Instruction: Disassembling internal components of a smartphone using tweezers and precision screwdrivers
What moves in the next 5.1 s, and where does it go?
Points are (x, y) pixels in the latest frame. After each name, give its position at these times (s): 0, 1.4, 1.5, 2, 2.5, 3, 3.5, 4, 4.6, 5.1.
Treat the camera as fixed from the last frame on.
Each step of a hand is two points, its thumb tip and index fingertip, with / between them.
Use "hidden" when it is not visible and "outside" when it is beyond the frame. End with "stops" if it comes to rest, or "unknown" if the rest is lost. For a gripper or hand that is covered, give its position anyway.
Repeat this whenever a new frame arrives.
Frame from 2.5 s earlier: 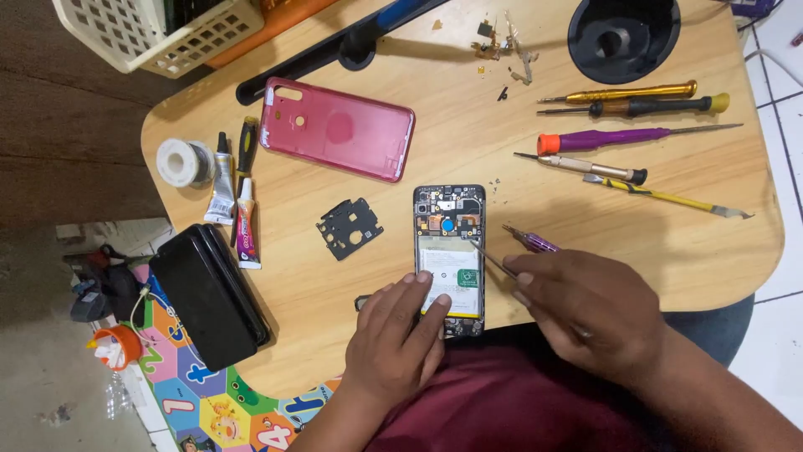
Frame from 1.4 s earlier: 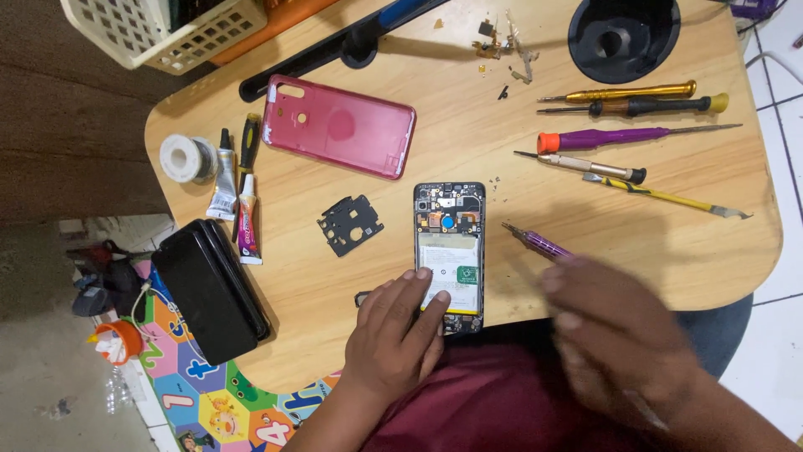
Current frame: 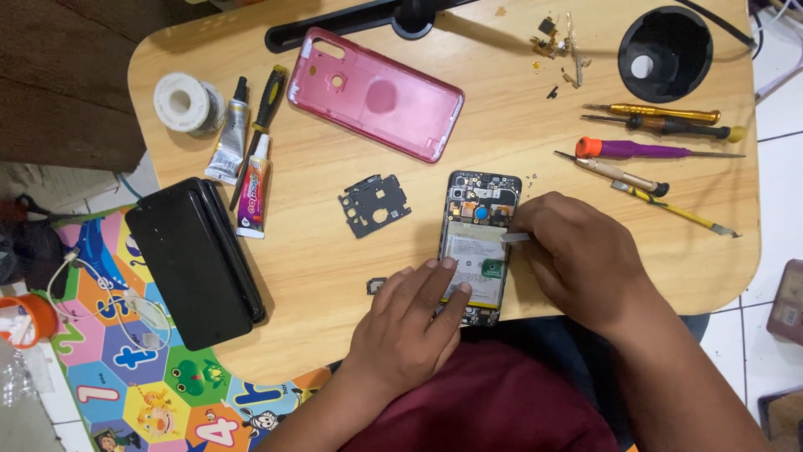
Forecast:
metal tweezers: (522, 237) (543, 223) (541, 224) (483, 283) (485, 288) (495, 293) (506, 286) (532, 249) stops
left hand: (461, 314)/(465, 284) (460, 313)/(464, 283) (460, 312)/(464, 283) (459, 316)/(463, 284) (460, 311)/(465, 283) (466, 323)/(477, 303) (468, 319)/(482, 296) (496, 295)/(464, 233) (488, 288)/(455, 232) (488, 282)/(457, 232)
right hand: (531, 251)/(519, 229) (506, 278)/(482, 255) (510, 278)/(487, 259) (494, 273)/(483, 254) (507, 282)/(495, 266) (524, 291)/(508, 273) (521, 284)/(516, 263) (513, 269)/(514, 248) (508, 270)/(507, 251) (510, 271)/(508, 258)

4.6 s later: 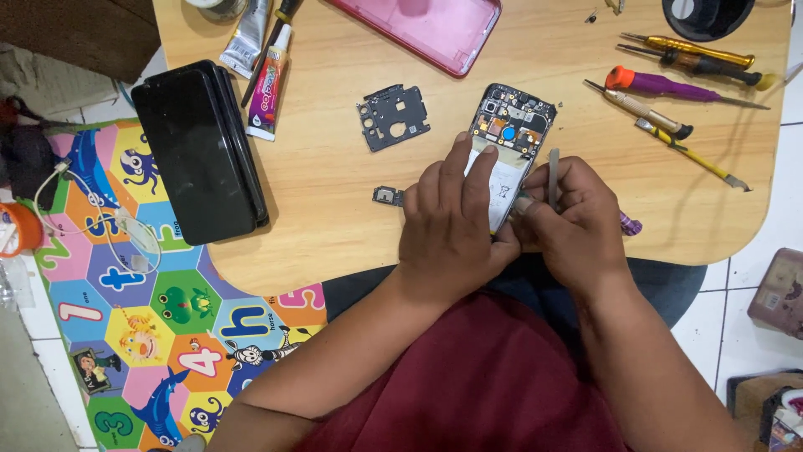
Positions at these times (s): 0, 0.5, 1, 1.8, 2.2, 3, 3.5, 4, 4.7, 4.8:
metal tweezers: (553, 180) (555, 181) (556, 184) (553, 173) (558, 172) (544, 171) stops
left hand: (506, 221)/(485, 148) (507, 214)/(486, 147) (507, 218)/(488, 147) (503, 231)/(485, 150) (495, 248)/(488, 160) (497, 220)/(488, 136) stops
right hand: (527, 204)/(529, 184) (529, 206)/(529, 191) (528, 209)/(527, 194) (528, 203)/(525, 186) (531, 200)/(536, 186) (530, 203)/(517, 193) (528, 205)/(514, 196) (525, 204)/(516, 197) (526, 203)/(509, 190) (521, 203)/(511, 189)

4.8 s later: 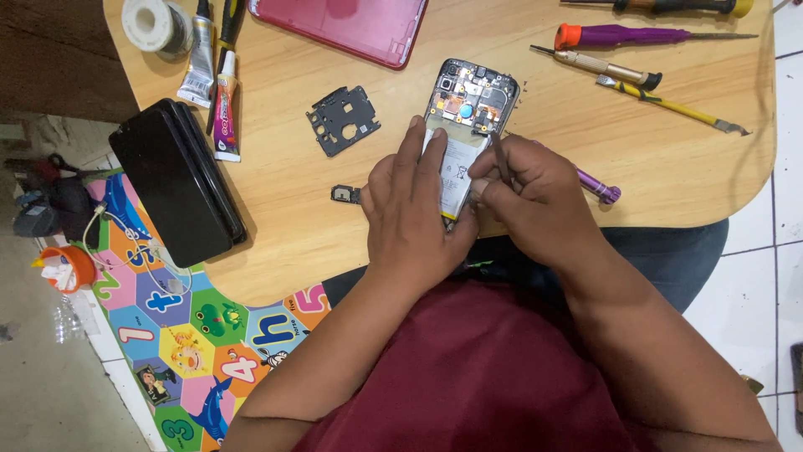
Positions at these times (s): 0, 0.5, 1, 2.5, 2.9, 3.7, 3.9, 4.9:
metal tweezers: (501, 159) (528, 191) hidden (487, 203) (491, 206) (495, 211) (486, 218) hidden
white phone battery with green tab: (455, 169) (453, 169) (453, 166) (404, 141) (406, 141) (402, 146) (405, 143) (410, 153)
left hand: (469, 212)/(437, 133) (471, 202)/(441, 133) (472, 198)/(445, 129) (377, 165)/(395, 165) (383, 166)/(394, 155) (392, 186)/(355, 108) (394, 182)/(354, 106) (441, 196)/(386, 117)
right hand: (488, 192)/(473, 179) (507, 196)/(491, 170) (513, 198)/(484, 184) (506, 203)/(479, 185) (503, 203)/(481, 184) (504, 207)/(485, 185) (498, 211)/(493, 211) (497, 214)/(484, 184)

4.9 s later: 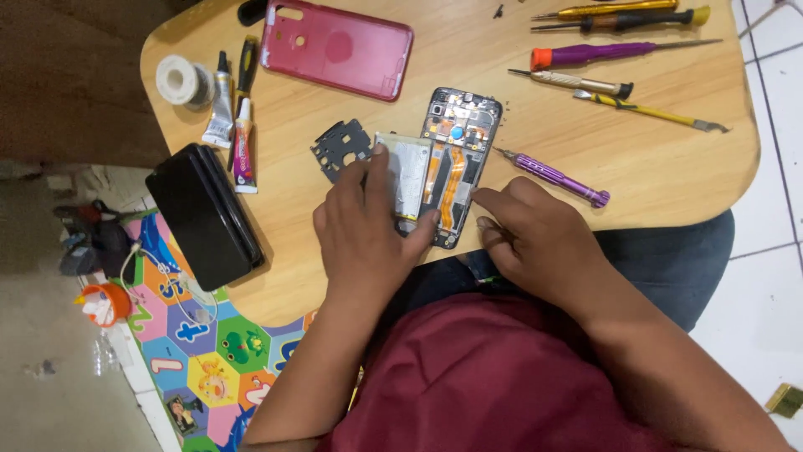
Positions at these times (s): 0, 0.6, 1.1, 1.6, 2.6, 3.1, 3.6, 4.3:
metal tweezers: hidden (498, 231) (501, 233) (499, 235) (499, 223) (503, 226) (502, 228) (547, 262)
white phone battery with green tab: (404, 176) (363, 163) (293, 240) (304, 241) stops
left hand: (435, 212)/(379, 146) (331, 189)/(336, 148) (279, 266)/(258, 227) (319, 265)/(289, 237) (428, 250)/(425, 229) (432, 255)/(426, 233) (446, 256)/(451, 250) (444, 252)/(435, 238)
right hand: (488, 226)/(474, 199) (482, 224)/(475, 202) (482, 222)/(474, 205) (482, 222)/(472, 211) (487, 220)/(470, 208) (491, 219)/(466, 209) (499, 219)/(470, 213) (534, 268)/(537, 260)

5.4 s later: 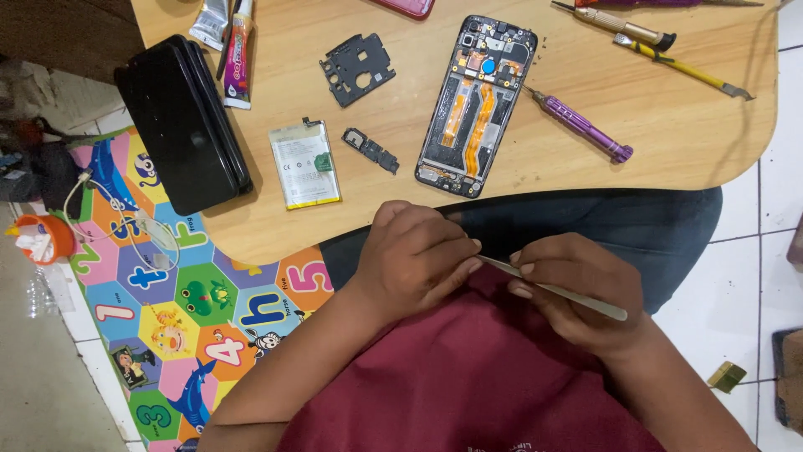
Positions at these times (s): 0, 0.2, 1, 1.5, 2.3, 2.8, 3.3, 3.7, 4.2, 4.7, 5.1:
metal tweezers: (555, 289) (550, 293) (576, 223) (554, 222) (553, 212) (546, 180) (537, 169) (506, 155) (470, 143) (489, 107) (478, 107)
left hand: (485, 261)/(480, 246) (483, 260)/(478, 250) (445, 196)/(448, 165) (447, 193)/(451, 169) (449, 192)/(452, 168) (449, 190)/(449, 170) stops
right hand: (513, 284)/(523, 276) (508, 285)/(515, 278) (542, 215)/(553, 206) (518, 211)/(529, 207) (518, 200)/(528, 197) (507, 179)/(515, 180) (511, 176)/(513, 173) (501, 163)/(503, 158) (472, 164)/(485, 165) (493, 137)/(494, 155) (478, 139)/(478, 153)

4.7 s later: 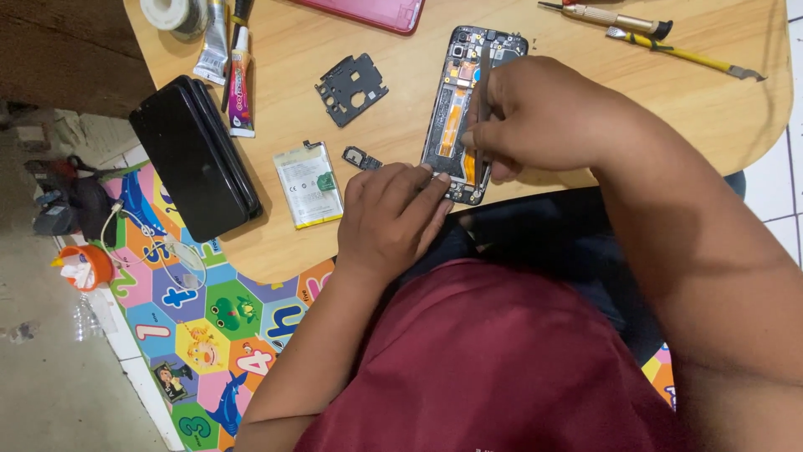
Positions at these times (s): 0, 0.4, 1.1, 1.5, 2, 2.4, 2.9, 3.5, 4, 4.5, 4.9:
metal tweezers: (482, 110) (470, 111) (510, 169) (506, 163) (491, 158) (469, 142) (456, 157) (574, 131) (587, 150) stops
left hand: (446, 195)/(443, 174) (446, 194)/(443, 172) (443, 197)/(442, 174) (443, 198)/(441, 174) (443, 197)/(441, 172) (444, 195)/(442, 173) (444, 196)/(440, 176) (443, 196)/(442, 173) (461, 210)/(472, 192) (460, 208)/(463, 197) (530, 331)/(526, 317)
right hand: (488, 140)/(492, 157) (474, 142)/(476, 156) (506, 175)/(497, 164) (501, 170)/(496, 167) (487, 169)/(497, 167) (473, 165)/(494, 170) (458, 175)/(476, 174) (543, 153)/(531, 148) (557, 161)/(557, 151) (552, 166)/(551, 154) (551, 166)/(551, 156)

